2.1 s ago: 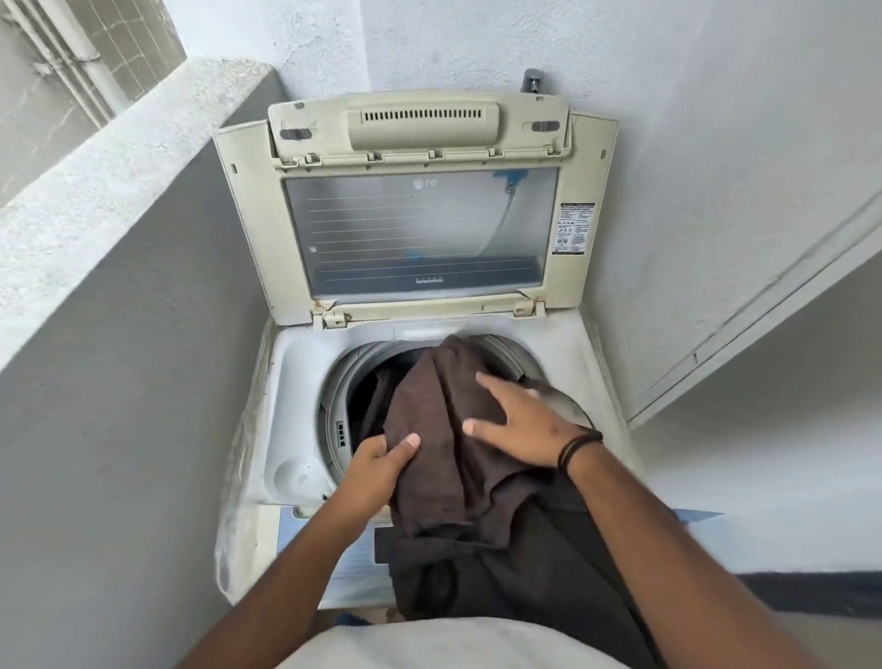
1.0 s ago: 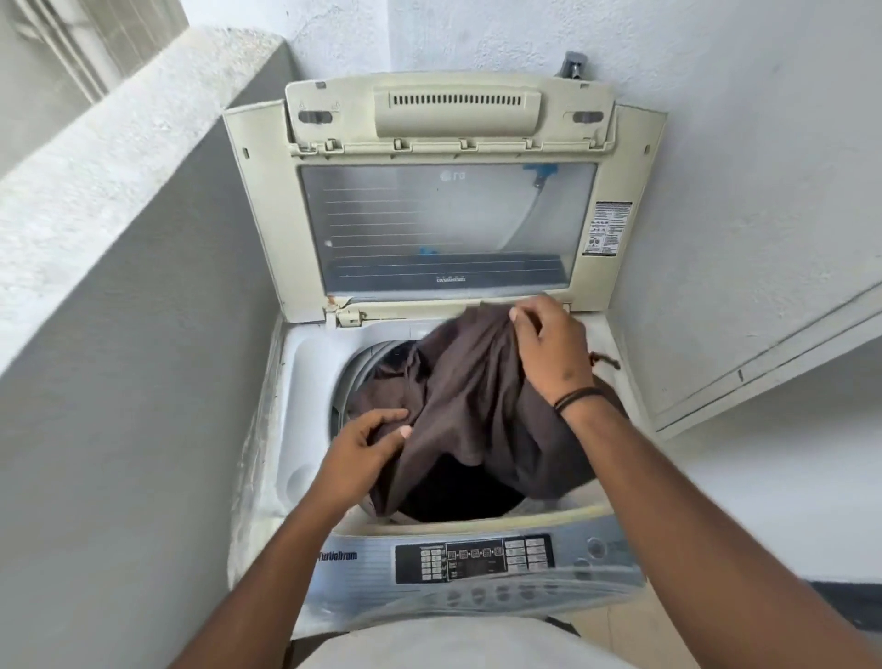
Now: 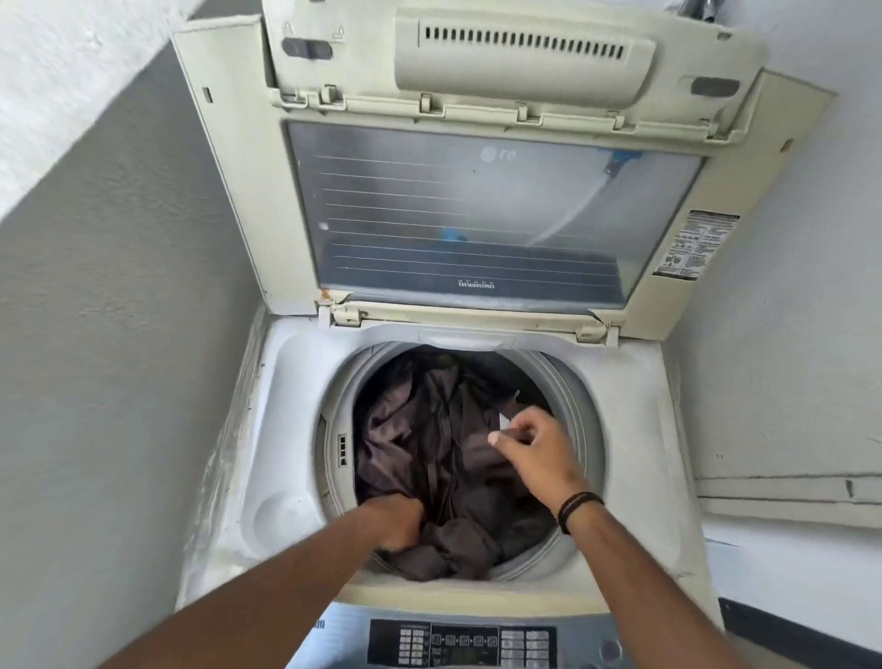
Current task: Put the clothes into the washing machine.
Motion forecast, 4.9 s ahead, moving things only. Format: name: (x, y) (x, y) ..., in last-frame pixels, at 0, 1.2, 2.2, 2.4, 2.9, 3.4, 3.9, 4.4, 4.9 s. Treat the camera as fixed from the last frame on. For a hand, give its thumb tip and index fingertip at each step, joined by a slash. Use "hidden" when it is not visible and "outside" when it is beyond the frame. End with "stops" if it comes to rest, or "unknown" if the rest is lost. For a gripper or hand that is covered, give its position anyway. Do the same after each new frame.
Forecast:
dark brown cloth: (448, 462) (450, 445) (453, 451) (456, 429) (448, 446) (442, 445) (442, 445) (442, 445) hidden
left hand: (411, 528)/(403, 537) (410, 491)/(412, 408) (422, 488)/(413, 497) (421, 436)/(414, 400) (429, 424)/(415, 387) (423, 438)/(427, 423) (529, 587)/(541, 569) outside outside
right hand: (491, 435)/(510, 439) (442, 511)/(454, 507) (432, 555)/(432, 559) (420, 467)/(438, 470) (460, 444)/(461, 443) (486, 462)/(478, 467) (642, 656)/(624, 651) outside outside

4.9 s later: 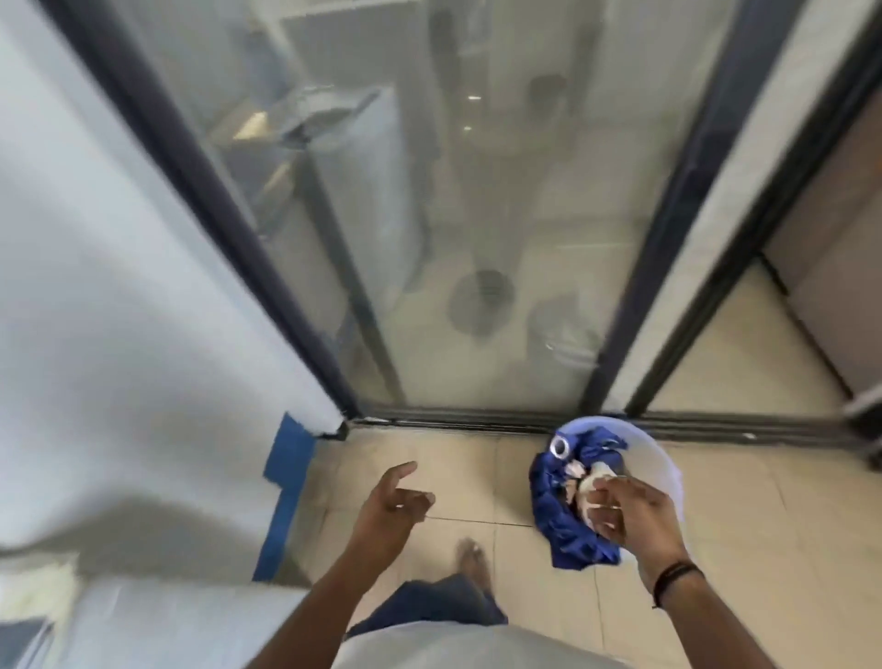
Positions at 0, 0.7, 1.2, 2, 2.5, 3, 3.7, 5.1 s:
beige cloth: (593, 486) (593, 486) (605, 480) (605, 489) (614, 502) (602, 474) (632, 405) (524, 430)
left hand: (431, 503)/(422, 474) (601, 457)/(598, 443) (595, 503)/(600, 509) (597, 479)/(600, 468) (623, 518)/(622, 526) (576, 459)/(588, 433) (630, 382)/(641, 386) (481, 475)/(452, 460)
right hand: (602, 486)/(590, 494) (672, 485)/(664, 485) (614, 505)/(615, 506) (597, 511)/(594, 516) (606, 493)/(614, 506) (587, 472)/(588, 462) (638, 422)/(647, 387) (533, 372)/(571, 378)

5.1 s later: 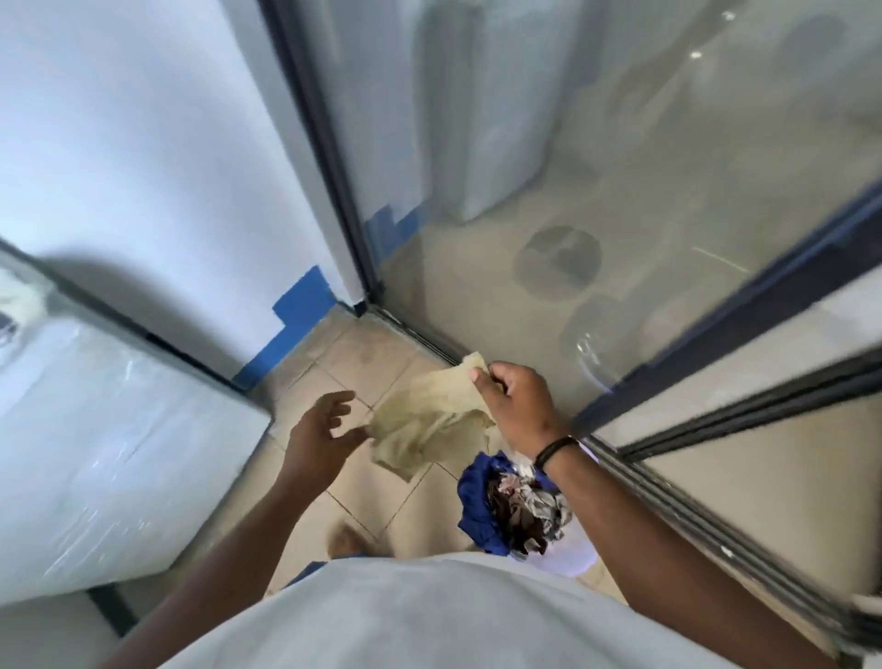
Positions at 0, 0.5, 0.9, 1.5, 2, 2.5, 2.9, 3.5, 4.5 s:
beige cloth: (430, 418) (150, 449) outside outside outside outside outside outside outside
left hand: (372, 430)/(358, 402) (138, 369)/(143, 374) outside outside outside outside outside outside outside
right hand: (472, 370)/(502, 400) (75, 372)/(114, 355) outside outside outside outside outside outside outside

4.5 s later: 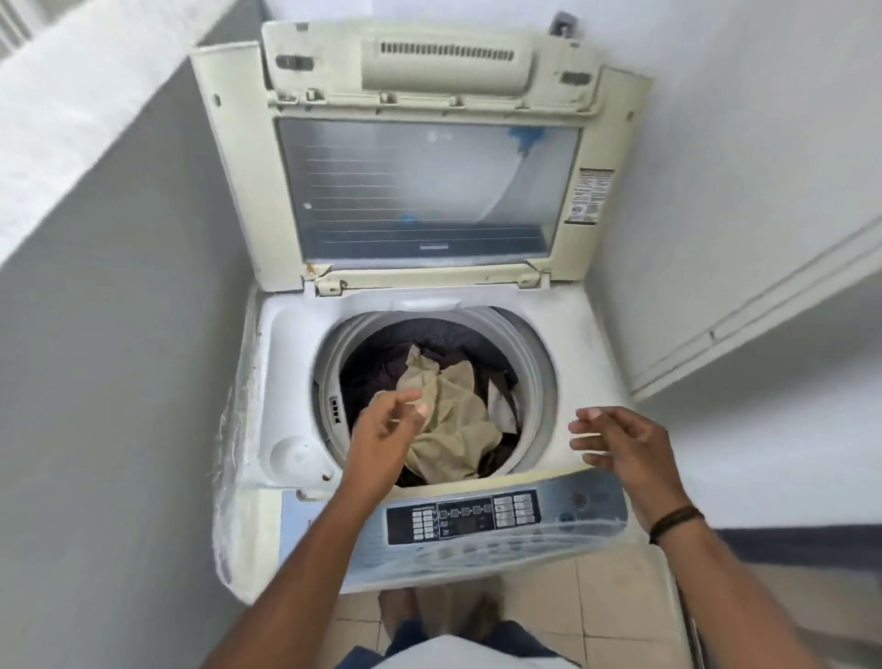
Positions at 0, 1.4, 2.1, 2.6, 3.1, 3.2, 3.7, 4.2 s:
left hand: (427, 410)/(428, 398) outside outside outside outside outside outside outside
right hand: (593, 414)/(579, 420) outside outside outside outside outside outside outside

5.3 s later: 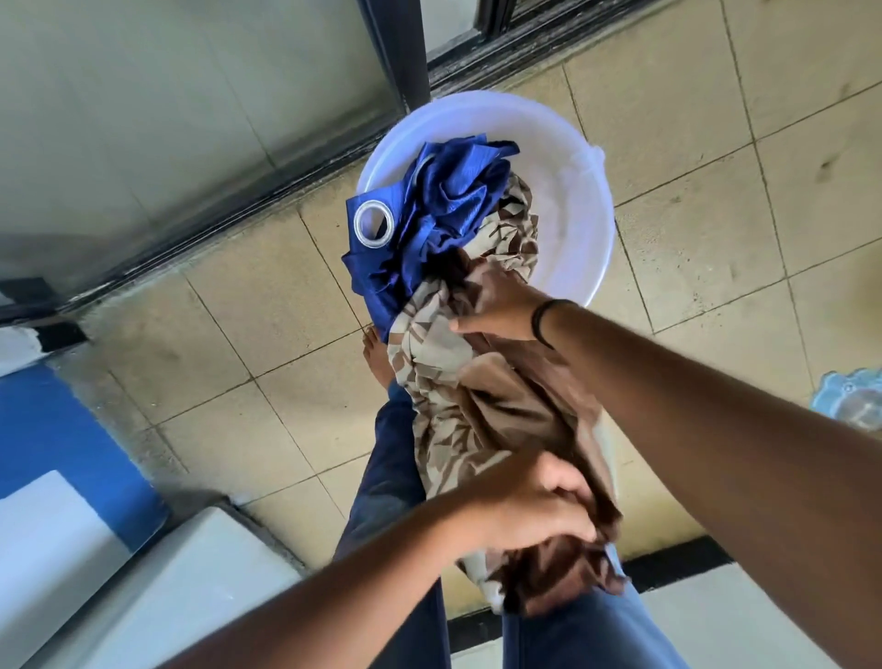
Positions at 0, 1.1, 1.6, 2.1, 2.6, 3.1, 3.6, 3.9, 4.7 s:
brown and cream leaf-patterned cloth: (489, 400) hidden (474, 424) (448, 348) (470, 385) (436, 331) outside hidden hidden

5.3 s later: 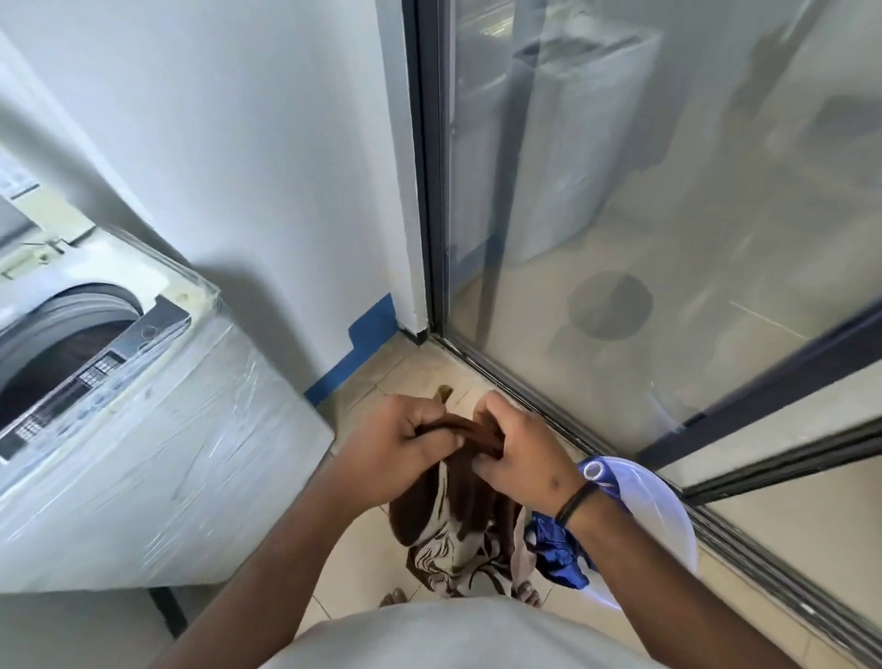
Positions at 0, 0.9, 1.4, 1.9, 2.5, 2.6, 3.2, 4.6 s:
brown and cream leaf-patterned cloth: (462, 517) (347, 546) (355, 523) (310, 552) (348, 514) (350, 505) (306, 541) (214, 427)
left hand: (459, 436)/(441, 455) (359, 447)/(351, 464) (294, 399)/(301, 427) (300, 446)/(294, 376) (328, 388)/(340, 383) (308, 382)/(316, 370) (324, 420)/(332, 423) (232, 361)/(226, 359)
right hand: (476, 454)/(482, 433) (364, 434)/(335, 411) (438, 495)/(431, 499) (420, 428)/(385, 408) (418, 478)/(429, 494) (445, 487)/(443, 505) (283, 396)/(274, 413) (169, 355)/(201, 287)

